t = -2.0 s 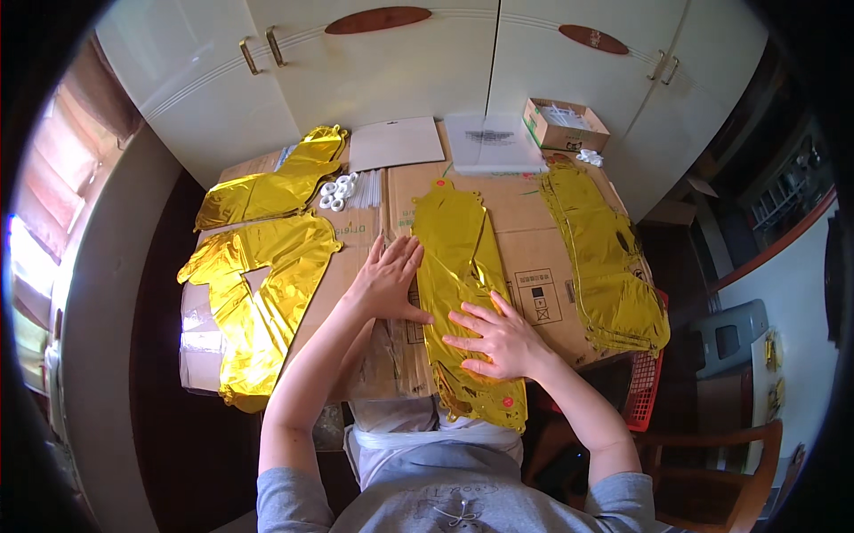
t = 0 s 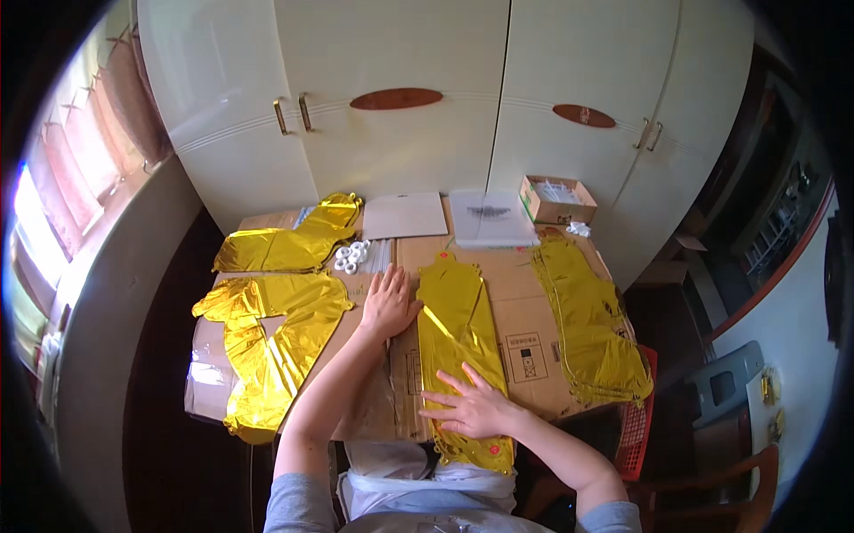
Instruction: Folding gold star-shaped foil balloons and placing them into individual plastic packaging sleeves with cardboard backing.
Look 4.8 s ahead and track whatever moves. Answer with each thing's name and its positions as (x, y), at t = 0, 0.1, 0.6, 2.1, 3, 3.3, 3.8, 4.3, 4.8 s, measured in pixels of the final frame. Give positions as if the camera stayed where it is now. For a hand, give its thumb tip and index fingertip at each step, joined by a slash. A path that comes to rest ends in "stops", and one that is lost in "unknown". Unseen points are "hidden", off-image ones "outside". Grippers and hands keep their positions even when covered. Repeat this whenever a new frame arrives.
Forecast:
printed cardboard backing card: (404, 216) (404, 216) (404, 212) (403, 202) (456, 326) stops
left hand: (421, 303)/(404, 270) (411, 275)/(403, 250) (414, 239)/(410, 228) (400, 220)/(397, 219) (440, 356)/(449, 330) (440, 362)/(451, 338) (438, 368)/(453, 348) stops
right hand: (442, 425)/(421, 408) (440, 427)/(421, 406) (514, 360)/(515, 336) (508, 351)/(511, 331) (502, 346)/(502, 328) (503, 349)/(500, 334) (491, 357)/(489, 340) (476, 386)/(485, 340) (478, 391)/(481, 342)

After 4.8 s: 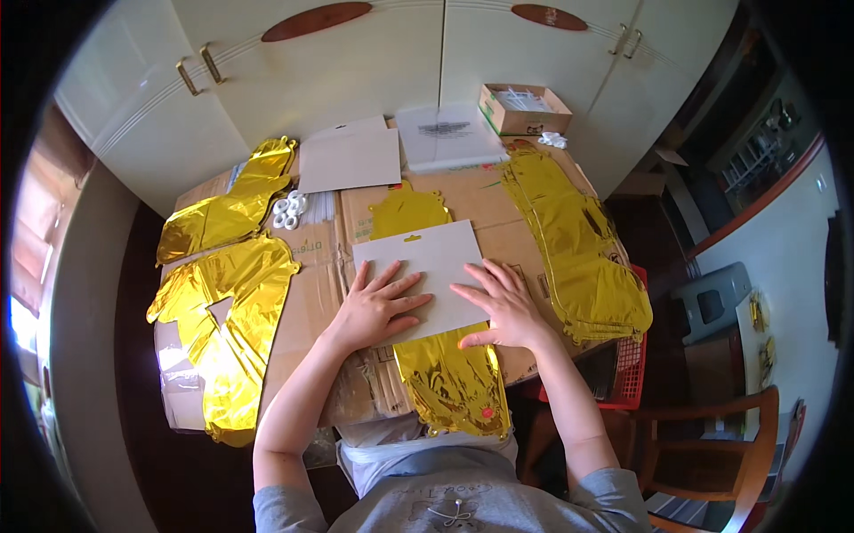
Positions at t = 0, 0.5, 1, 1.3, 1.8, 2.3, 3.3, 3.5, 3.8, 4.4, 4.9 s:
gold foil balloon: (443, 362) (443, 362) (443, 362) (447, 359) (443, 335) (424, 290) (443, 361) (442, 364) (445, 363) (424, 289) (417, 298)
printed cardboard backing card: (422, 281) (422, 280) (423, 280) (426, 279) (424, 272) (377, 257) (425, 279) (424, 280) (424, 279) (374, 257) (364, 330)
left hand: (415, 323)/(427, 297) (416, 322)/(430, 302) (413, 330)/(437, 322) (410, 328)/(437, 323) (403, 324)/(433, 314) (395, 324)/(411, 305) (408, 317)/(433, 308) (409, 317)/(432, 308) (408, 317)/(431, 307) (390, 324)/(392, 318) (431, 382)/(431, 353)
right hand: (461, 343)/(456, 285) (467, 321)/(454, 300) (501, 357)/(476, 334) (503, 385)/(476, 359) (475, 324)/(474, 317) (456, 285)/(476, 287) (489, 370)/(467, 364) (490, 363)/(469, 357) (487, 346)/(473, 342) (456, 289)/(468, 282) (449, 307)/(463, 300)

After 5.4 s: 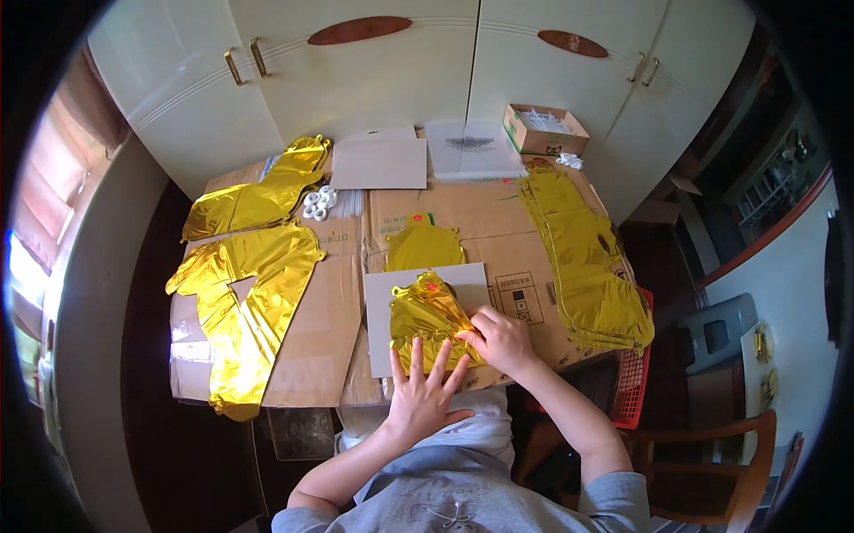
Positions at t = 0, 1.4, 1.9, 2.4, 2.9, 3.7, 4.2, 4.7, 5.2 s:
gold foil balloon: (430, 317) (430, 308) (429, 304) (430, 302) (432, 305) (435, 309) (437, 278) stops
printed cardboard backing card: (380, 317) (380, 317) (380, 317) (380, 317) (389, 329) (547, 170) (480, 355) (446, 369) (444, 356)
left hand: (472, 415)/(466, 359) (480, 408)/(471, 350) (479, 403)/(467, 341) (478, 404)/(465, 340) unknown
right hand: (459, 335)/(475, 327) (457, 307)/(448, 271) (475, 365)/(458, 283) (463, 325)/(467, 264) (475, 285)/(483, 274) (616, 229)/(614, 217) (569, 368)/(563, 363) (496, 419)/(493, 414) (492, 396)/(489, 377)

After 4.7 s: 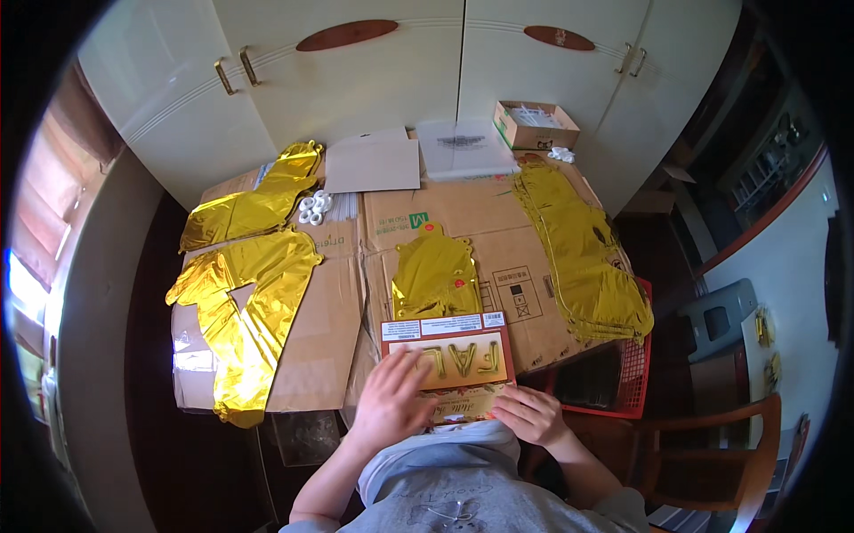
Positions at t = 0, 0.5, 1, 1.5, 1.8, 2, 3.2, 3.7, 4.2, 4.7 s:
gold foil balloon: (435, 282) (435, 282) (435, 282) (434, 269) (432, 270) (429, 268) (431, 283) (434, 276) (430, 306) (439, 344)
printed cardboard backing card: (448, 366) (446, 353) (448, 350) (447, 350) (445, 351) (444, 352) (442, 352) (442, 356) (442, 357) (483, 381)
left hand: (432, 398)/(426, 360) (462, 389)/(457, 343) stops
right hand: (500, 414)/(497, 409) (495, 391)/(491, 373) (471, 311)/(467, 295) (458, 264)/(466, 241) (450, 278)/(457, 259) (459, 292)/(465, 274) (460, 301)/(463, 286) (457, 293)/(465, 288) (463, 308)/(456, 297) (472, 324)/(455, 318)

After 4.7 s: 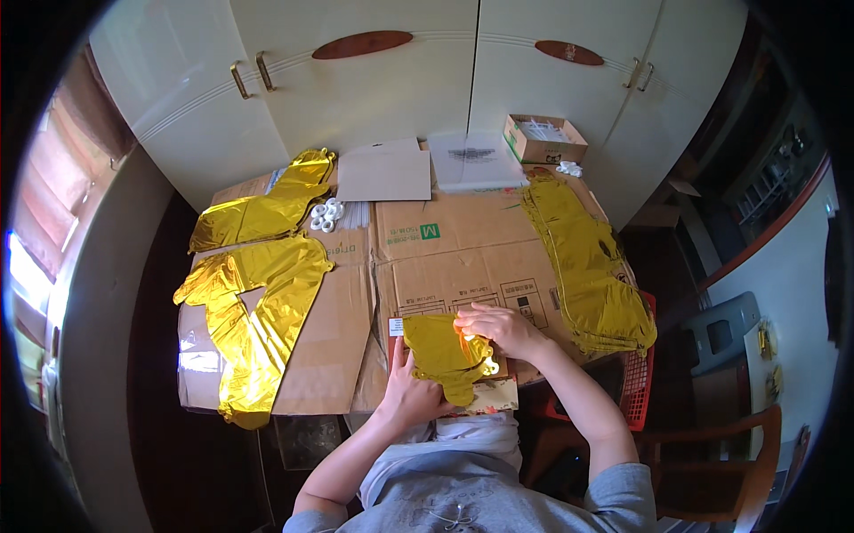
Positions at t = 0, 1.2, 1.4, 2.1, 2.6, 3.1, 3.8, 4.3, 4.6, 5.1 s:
printed cardboard backing card: (491, 388) (432, 395) stops
left hand: (461, 396)/(461, 363) (423, 357)/(423, 331) (460, 354)/(451, 309) (459, 366)/(441, 312) (421, 348)/(411, 304) (460, 337)/(479, 305) (458, 335)/(481, 311) stops
right hand: (479, 333)/(463, 328) (490, 413)/(475, 354) (488, 415)/(476, 355) (456, 352)/(465, 313) (458, 366)/(475, 313) (457, 372)/(475, 325) (450, 372)/(464, 345) (448, 364)/(458, 353) (457, 357)/(461, 357) (451, 368)/(457, 370)

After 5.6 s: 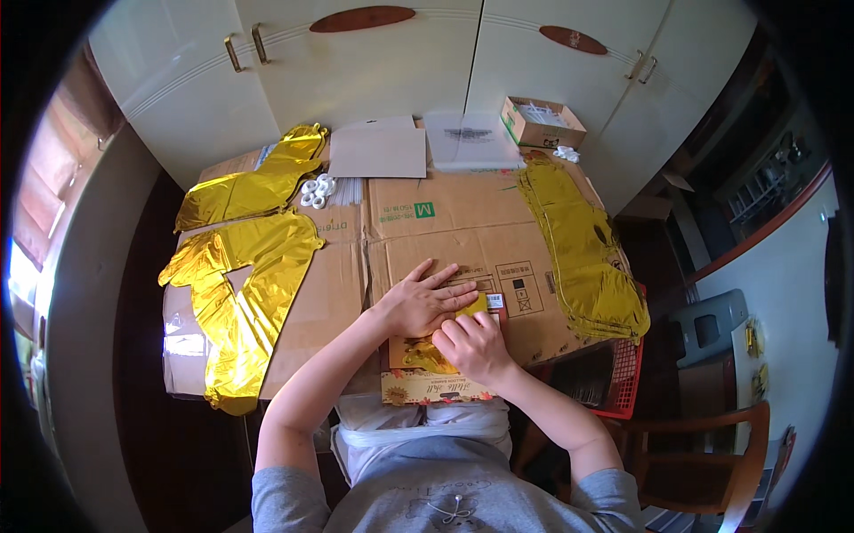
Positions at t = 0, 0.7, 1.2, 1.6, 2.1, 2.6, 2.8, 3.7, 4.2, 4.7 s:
gold foil balloon: (427, 342) (420, 342) (443, 336) (444, 339) (447, 341) (448, 336) (448, 335) (448, 336) (450, 334) hidden
printed cardboard backing card: (438, 381) (438, 381) (438, 381) (438, 381) (438, 381) (438, 381) (438, 381) (434, 383) (442, 386) (516, 403)
left hand: (451, 320)/(475, 295) (454, 318)/(475, 293) (456, 333)/(476, 293) (455, 333)/(477, 295) (454, 324)/(480, 301) (460, 348)/(488, 332) stops
right hand: (442, 337)/(450, 340) (435, 341)/(442, 343) (435, 384)/(438, 363) (443, 385)/(451, 352) (442, 403)/(451, 357) (442, 403)/(451, 358) (442, 403)/(450, 360) (446, 403)/(434, 369) (453, 398)/(440, 380) (509, 429)/(506, 421)

